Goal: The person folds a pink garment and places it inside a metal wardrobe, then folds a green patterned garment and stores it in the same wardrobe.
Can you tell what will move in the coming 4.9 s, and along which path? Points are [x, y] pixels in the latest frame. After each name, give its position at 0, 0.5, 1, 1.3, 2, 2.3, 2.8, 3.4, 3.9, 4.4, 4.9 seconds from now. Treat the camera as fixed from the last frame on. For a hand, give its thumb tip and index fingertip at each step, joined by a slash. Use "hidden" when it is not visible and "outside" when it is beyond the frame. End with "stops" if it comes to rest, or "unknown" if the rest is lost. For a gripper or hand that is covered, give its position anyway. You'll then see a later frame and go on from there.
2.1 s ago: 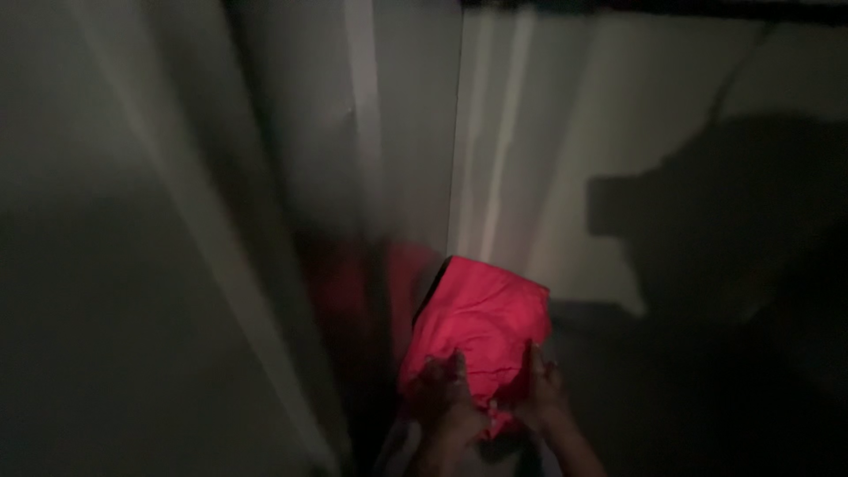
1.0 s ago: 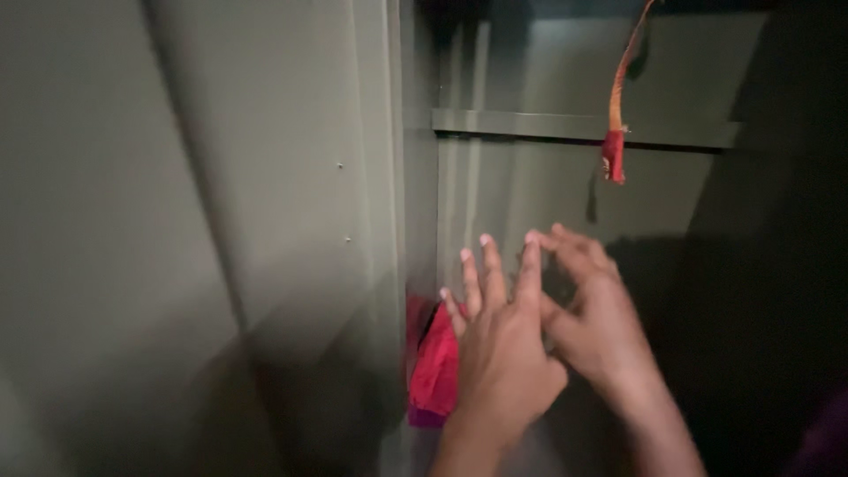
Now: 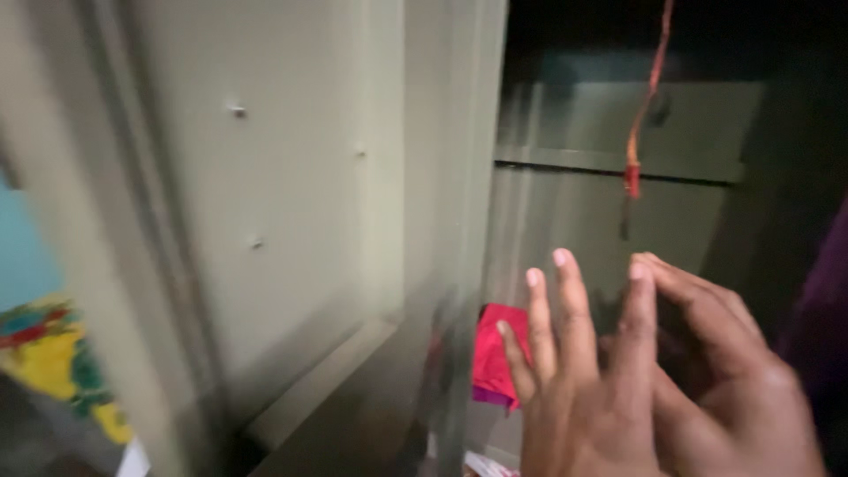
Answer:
left hand: [696, 413]/[635, 265] [576, 437]/[559, 338] outside outside unknown
right hand: [626, 353]/[644, 267] [533, 416]/[556, 319] outside/[102, 408] outside unknown

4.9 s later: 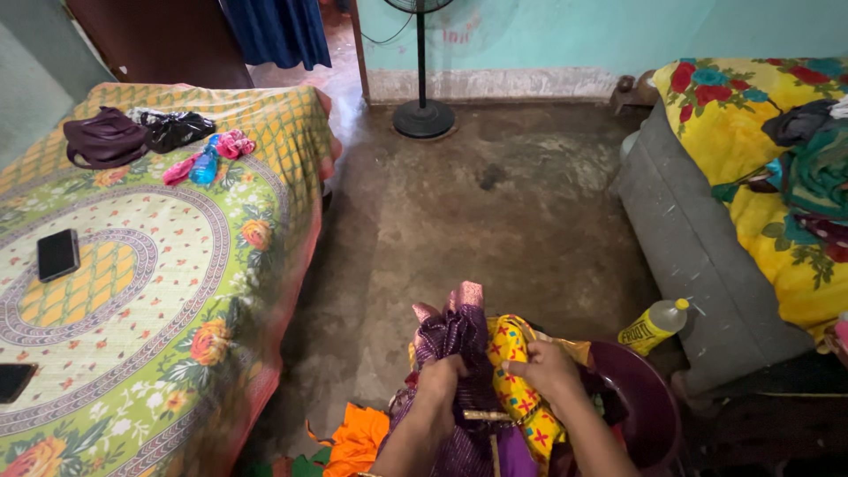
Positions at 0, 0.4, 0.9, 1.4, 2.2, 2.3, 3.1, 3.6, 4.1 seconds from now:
purple striped blouse: [470, 384] [486, 376] [485, 373] [438, 362] [454, 332] [475, 341] [458, 382] [476, 380] [484, 382]
yellow patterned blouse: [521, 384] [535, 376] [551, 382] [540, 397] [587, 282] [545, 321] [551, 327] [576, 349] [575, 344]
left hand: [464, 370]/[463, 358] [496, 372]/[488, 348] [484, 346]/[485, 332] [431, 321]/[436, 289] [449, 292]/[453, 274] [475, 303]/[475, 277] [504, 312]/[513, 279] [533, 291]/[548, 282] [518, 295]/[538, 290]
right hand: [507, 366]/[517, 366] [526, 360]/[540, 358] [544, 353]/[536, 349] [557, 365]/[545, 348] [587, 294]/[624, 241] [531, 326]/[564, 260] [559, 322]/[604, 253] [559, 295]/[547, 270] [546, 308]/[563, 281]

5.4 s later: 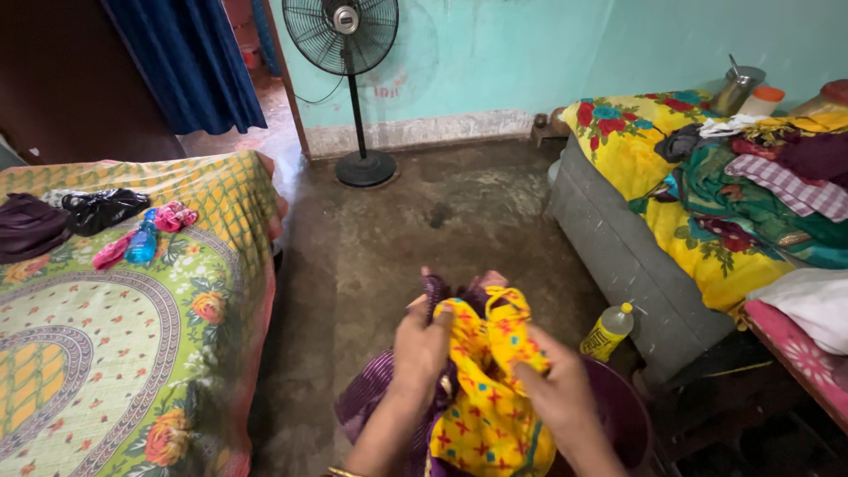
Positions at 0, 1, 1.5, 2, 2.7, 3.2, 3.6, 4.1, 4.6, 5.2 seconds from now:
purple striped blouse: [378, 397] [424, 422] [442, 415] [450, 387] [462, 365] [484, 355] [490, 343] [471, 354] [440, 405] [410, 399]
yellow patterned blouse: [488, 384] [490, 383] [492, 363] [514, 375] [528, 345] [577, 359] [542, 322] [534, 341] [519, 335] [486, 360]
left hand: [450, 309]/[454, 301] [469, 344]/[472, 317] [490, 343]/[480, 308] [460, 340]/[469, 321] [473, 319]/[473, 299] [424, 307]/[427, 293] [482, 321]/[475, 307] [476, 327]/[478, 307] [499, 299]/[485, 292] [453, 278]/[469, 290]
right hand: [516, 351]/[523, 317] [522, 430]/[505, 372] [465, 397]/[502, 330] [521, 357]/[509, 355] [542, 322]/[528, 322] [579, 331]/[575, 325] [544, 325]/[526, 319] [534, 343]/[533, 323] [470, 359]/[505, 304] [528, 339]/[550, 300]

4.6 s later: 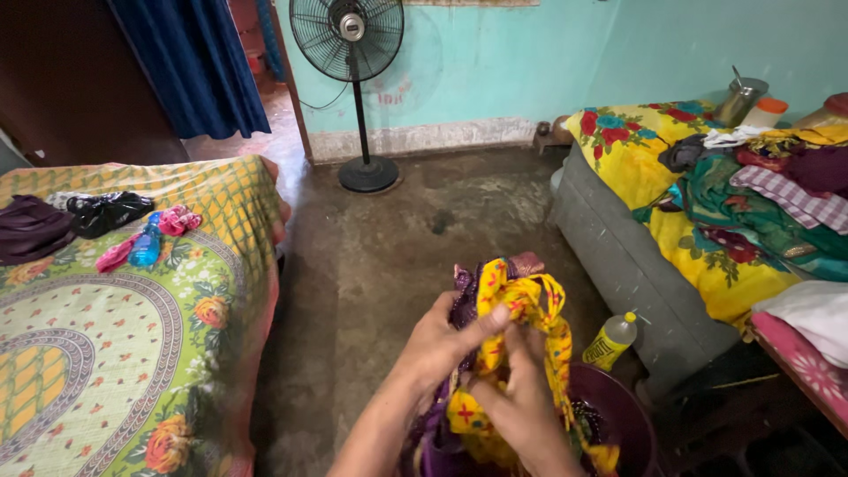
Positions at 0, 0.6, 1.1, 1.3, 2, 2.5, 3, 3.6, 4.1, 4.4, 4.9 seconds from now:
purple striped blouse: [437, 417] [407, 412] [356, 417] [312, 362] [372, 378] [431, 392] [351, 412] [239, 341] [415, 292] [402, 293] [413, 266]
yellow patterned blouse: [517, 344] [484, 370] [436, 337] [448, 334] [514, 337] [472, 296] [407, 307] [367, 300] [426, 376] [420, 376] [423, 357]
red and maroon blouse: hidden hidden [450, 439] [450, 439] [450, 439] [450, 439] [450, 439] [450, 439] [483, 425] [472, 407] [535, 404]
left hand: [498, 309]/[483, 301] [451, 287]/[467, 299] [409, 261]/[386, 262] [424, 267]/[400, 262] [499, 277]/[474, 269] [428, 237]/[415, 237] [368, 241]/[344, 238] [332, 251]/[310, 240] [411, 326]/[392, 313] [405, 325]/[387, 314] [403, 303]/[381, 298]
right hand: [467, 369]/[502, 313] [525, 348]/[545, 308] [546, 405]/[539, 385] [552, 435]/[548, 418] [627, 323]/[620, 313] [562, 289]/[558, 267] [483, 371]/[474, 374] [466, 407]/[472, 367] [459, 412]/[452, 386] [475, 420]/[465, 385] [557, 390]/[550, 373]

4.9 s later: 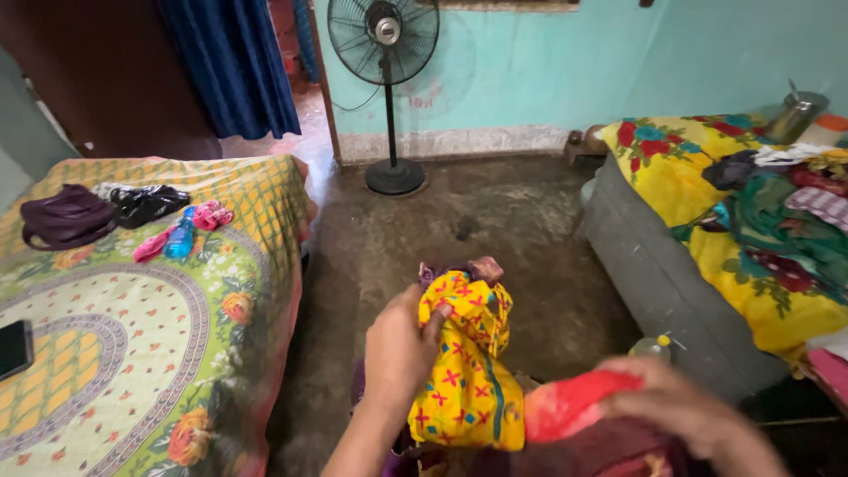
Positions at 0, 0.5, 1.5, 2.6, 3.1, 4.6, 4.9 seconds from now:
purple striped blouse: [457, 270] [424, 440] [428, 343] [346, 376] [360, 381] outside outside
yellow patterned blouse: [464, 364] [471, 350] [534, 272] [462, 290] [476, 298] [791, 369] outside
red and maroon blouse: [590, 424] [714, 395] [563, 392] [477, 386] [505, 399] outside outside
beige blouse: [464, 465] [464, 465] hidden [513, 427] [519, 434] outside outside
left hand: [446, 307]/[423, 301] [440, 283]/[420, 284] [583, 382]/[499, 265] [432, 340]/[428, 290] [451, 343]/[445, 293] [768, 415]/[731, 381] [847, 447]/[801, 413]
right hand: [601, 408]/[592, 390] [759, 333]/[755, 315] [610, 257]/[551, 287] [527, 408]/[564, 389] [564, 378]/[568, 378] outside outside

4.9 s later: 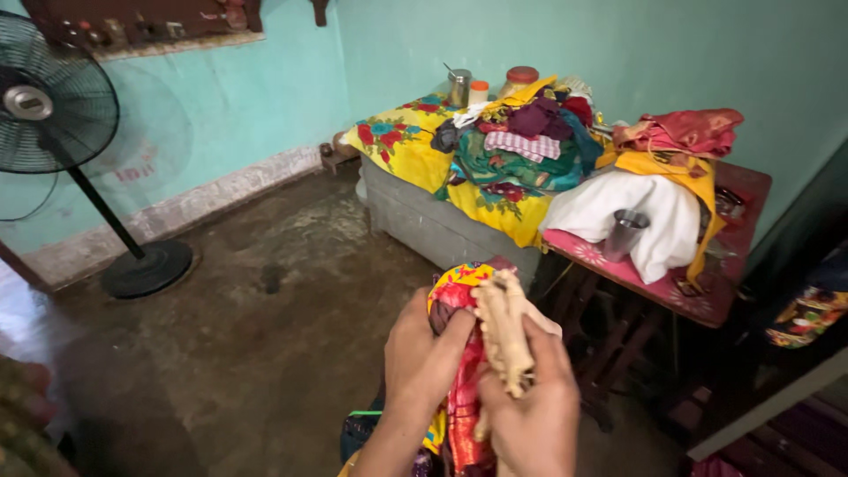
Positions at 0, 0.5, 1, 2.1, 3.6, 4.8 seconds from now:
purple striped blouse: [421, 461] [394, 363] [328, 450] [147, 468] [217, 442] [250, 414]
yellow patterned blouse: [460, 278] [464, 276] [401, 283] [260, 339] [304, 313] [328, 286]
red and maroon blouse: [461, 384] [457, 318] [389, 315] [253, 365] [296, 338] [319, 315]
beige blouse: [510, 344] [509, 352] [444, 373] [284, 434] [332, 396] [339, 426]
magenta blouse: hidden hidden [518, 455] [439, 466] [480, 411] [371, 400]
left hand: [467, 312]/[449, 304] [513, 338]/[457, 290] [414, 326]/[387, 293] [263, 391]/[231, 351] [312, 360]/[278, 324] [372, 361]/[315, 303]
right hand: [496, 374]/[520, 319] [463, 417]/[469, 333] [511, 378]/[496, 351] [434, 415]/[431, 384] [503, 380]/[504, 364] [417, 277]/[347, 316]

